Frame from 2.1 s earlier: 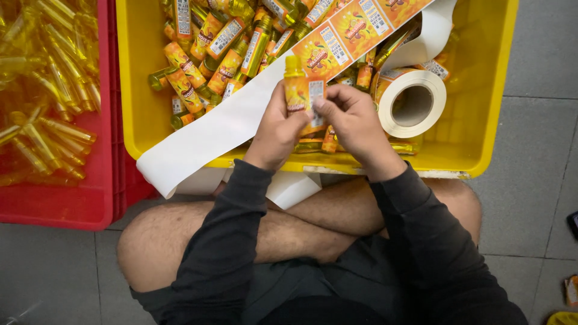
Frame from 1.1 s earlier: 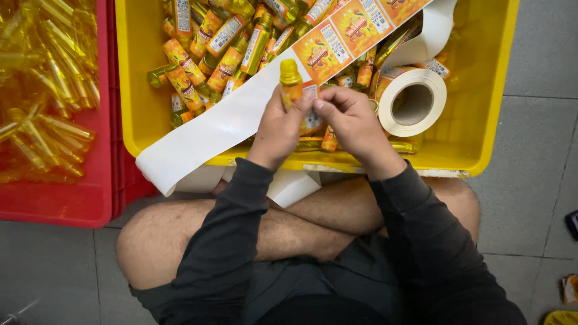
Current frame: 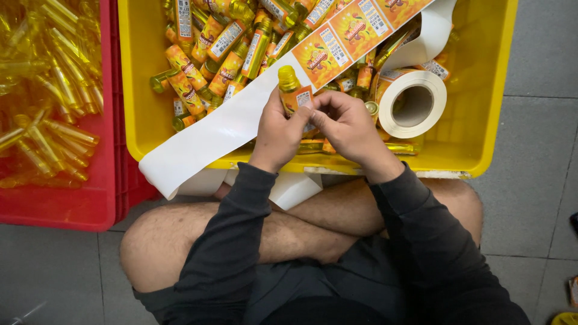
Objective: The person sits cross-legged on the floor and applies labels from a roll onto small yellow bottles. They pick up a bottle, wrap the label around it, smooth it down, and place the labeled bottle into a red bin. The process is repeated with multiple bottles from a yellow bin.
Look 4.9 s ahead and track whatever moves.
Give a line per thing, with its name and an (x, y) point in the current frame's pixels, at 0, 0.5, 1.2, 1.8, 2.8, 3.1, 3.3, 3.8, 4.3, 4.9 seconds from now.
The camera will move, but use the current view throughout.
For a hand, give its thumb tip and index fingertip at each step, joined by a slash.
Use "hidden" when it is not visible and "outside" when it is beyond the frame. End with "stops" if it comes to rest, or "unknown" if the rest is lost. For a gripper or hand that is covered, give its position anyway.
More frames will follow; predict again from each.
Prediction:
yellow bottle with orange label: (294, 97) (295, 96) (308, 96) (312, 95) (346, 12) outside outside hidden hidden hidden
strip of labels on a roll: (274, 83) (274, 83) (274, 83) (274, 83) (274, 83) (314, 90) (318, 94) (321, 111) (314, 113) (300, 103)
orange Passion label: (322, 56) (322, 56) (322, 56) (322, 56) (322, 56) (322, 56) (331, 64) (326, 72) (325, 91) (301, 93)
left hand: (312, 103)/(307, 96) (295, 100)/(295, 86) (314, 99)/(301, 84) (319, 109)/(303, 82) (266, 96)/(235, 67) (279, 121)/(244, 87) (283, 121)/(271, 111) (260, 131)/(265, 117) (310, 131)/(299, 102) (282, 119)/(297, 105)
right hand: (307, 114)/(308, 113) (302, 122)/(305, 99) (323, 105)/(334, 72) (331, 101)/(339, 64) (331, 88)/(373, 47) (339, 88)/(364, 61) (331, 96)/(348, 75) (355, 88)/(360, 84) (352, 102)/(350, 98) (281, 116)/(297, 93)

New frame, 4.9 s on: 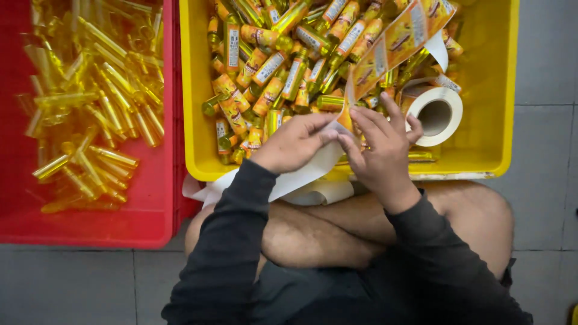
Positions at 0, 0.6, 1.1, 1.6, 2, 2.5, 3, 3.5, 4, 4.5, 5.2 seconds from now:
yellow bottle: hidden hidden hidden hidden hidden (71, 159) (258, 134) (316, 104) (325, 117) (326, 120) (332, 121)
strip of labels on a roll: (343, 122) (339, 119) (346, 103) stops
orange Passion label: (348, 113) (389, 101) (228, 128) (109, 193) (98, 172) (141, 143) (361, 135) (366, 129) stops
orange Passion label: (371, 68) (358, 92) (353, 99) stops
left hand: (335, 136)/(347, 123) (278, 141)/(289, 122) (215, 154)/(195, 123) (90, 225)/(66, 197) (92, 181)/(65, 174) (82, 174)/(52, 162) (263, 141)/(243, 105) (322, 111)/(308, 89) (320, 114)/(316, 93) (317, 116)/(317, 95) (324, 118)/(326, 99)
right hand: (335, 134)/(349, 113) (424, 99)/(417, 103) (223, 165)/(218, 143) (85, 182)/(98, 186) (76, 170)/(89, 172) (127, 143)/(125, 144) (364, 147)/(358, 125) (368, 132)/(371, 117) (371, 130)/(376, 116) (368, 130)/(373, 116) (370, 127)/(379, 118)

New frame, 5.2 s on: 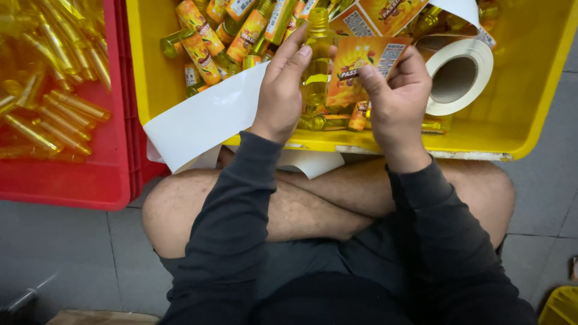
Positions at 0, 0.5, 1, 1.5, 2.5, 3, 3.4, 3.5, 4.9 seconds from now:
yellow bottle: (316, 59) (319, 60) (322, 61) (324, 61) (333, 59) (332, 58) (324, 60) (326, 53) (311, 62)
orange Passion label: (364, 70) (357, 76) (356, 76) (354, 75) (355, 72) (354, 68) (346, 70) (350, 63) (333, 73)
left hand: (304, 53)/(311, 24) (308, 56)/(320, 31) (312, 59)/(324, 33) (314, 58)/(325, 33) (336, 84)/(332, 28) (346, 96)/(329, 27) (323, 60)/(340, 30) (342, 78)/(335, 25) (321, 58)/(327, 46)
right hand: (365, 70)/(378, 58) (355, 72)/(368, 63) (355, 71)/(368, 64) (354, 72)/(366, 63) (380, 56)/(372, 59) (387, 55)/(377, 58) (386, 54)/(379, 53) (383, 55)/(378, 46) (356, 72)/(360, 59)

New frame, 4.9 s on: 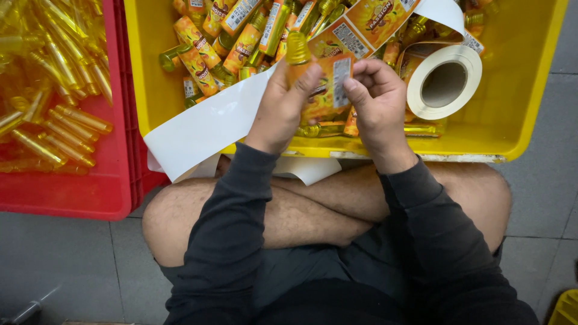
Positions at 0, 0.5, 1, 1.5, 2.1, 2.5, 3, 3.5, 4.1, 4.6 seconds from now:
yellow bottle: (304, 77) (305, 70) (309, 69) (315, 67) (308, 72) (305, 71) (306, 64) (305, 72) (308, 65) (306, 62)
orange Passion label: (325, 86) (323, 76) (323, 76) (329, 68) (319, 77) (315, 79) (317, 69) (313, 78) (318, 70) (313, 70)
left hand: (313, 73)/(319, 61) (322, 84)/(323, 63) (327, 93)/(324, 60) (327, 106)/(316, 48) (319, 82)/(324, 61) (313, 86)/(316, 54) (318, 86)/(318, 55) (317, 75)/(324, 65) (325, 106)/(311, 52) (322, 94)/(317, 53)
right hand: (347, 85)/(351, 72) (351, 81)/(354, 72) (346, 84)/(351, 68) (354, 75)/(360, 60) (337, 86)/(340, 69) (330, 95)/(331, 75) (332, 90)/(335, 79) (328, 97)/(331, 84) (340, 85)/(335, 74) (341, 87)/(335, 75)

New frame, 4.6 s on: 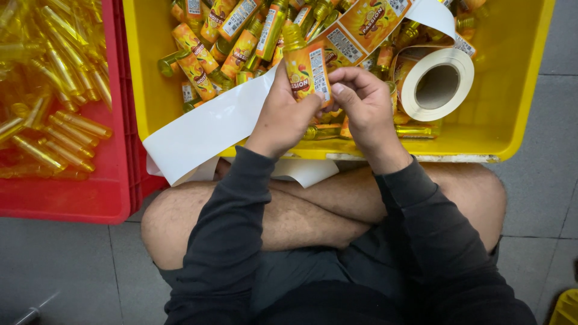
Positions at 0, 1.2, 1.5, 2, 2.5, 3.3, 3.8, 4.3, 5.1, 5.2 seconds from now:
yellow bottle: (302, 67) (300, 78) (310, 70) (322, 77) (329, 78) (333, 84) (315, 81) (316, 82) outside outside
strip of labels on a roll: (336, 43) (336, 43) (336, 43) (336, 43) (336, 43) (336, 43) (336, 43) (336, 43) (336, 43) (288, 78)
orange Passion label: (309, 74) (309, 86) (321, 77) (335, 76) (340, 76) (346, 85) (327, 84) (332, 85) outside outside
left hand: (318, 97)/(312, 58) (302, 79)/(310, 65) (317, 85)/(311, 56) (325, 89)/(317, 63) (330, 93)/(320, 62) (338, 102)/(332, 71) (318, 84)/(309, 65) (301, 82)/(304, 65) (257, 60)/(243, 33) (279, 85)/(258, 46)
right hand: (336, 91)/(331, 79) (316, 112)/(318, 81) (327, 101)/(335, 74) (348, 82)/(348, 48) (356, 76)/(354, 40) (373, 66)/(357, 54) (343, 90)/(344, 55) (354, 75)/(350, 55) (299, 65)/outside (308, 85)/(324, 31)

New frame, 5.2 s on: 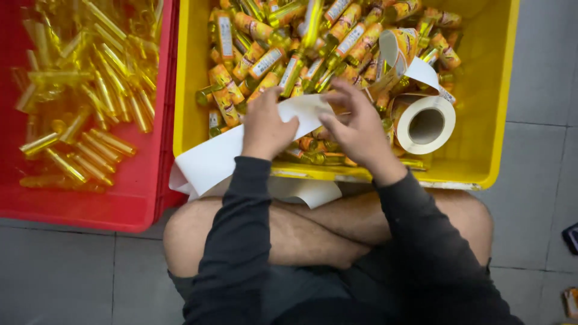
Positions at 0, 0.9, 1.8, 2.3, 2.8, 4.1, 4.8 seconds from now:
strip of labels on a roll: (316, 108) (316, 148) (307, 149) (308, 138) (310, 128) (322, 105) (322, 105)
orange Passion label: (340, 94) (337, 122) (326, 132) (325, 137) (332, 130) (64, 131) (349, 149)
yellow bottle: hidden hidden hidden hidden hidden (92, 124) (221, 111)
left hand: (296, 121)/(281, 91) (303, 150)/(310, 153) (288, 156)/(311, 134) (297, 163)/(313, 129) (286, 160)/(303, 128) (108, 140)/(92, 136) (214, 137)/(212, 96)
right hand: (323, 119)/(336, 81) (301, 163)/(314, 140) (320, 159)/(332, 135) (306, 148)/(313, 133) (333, 121)/(337, 121) (59, 113)/(73, 120) (357, 153)/(356, 137)

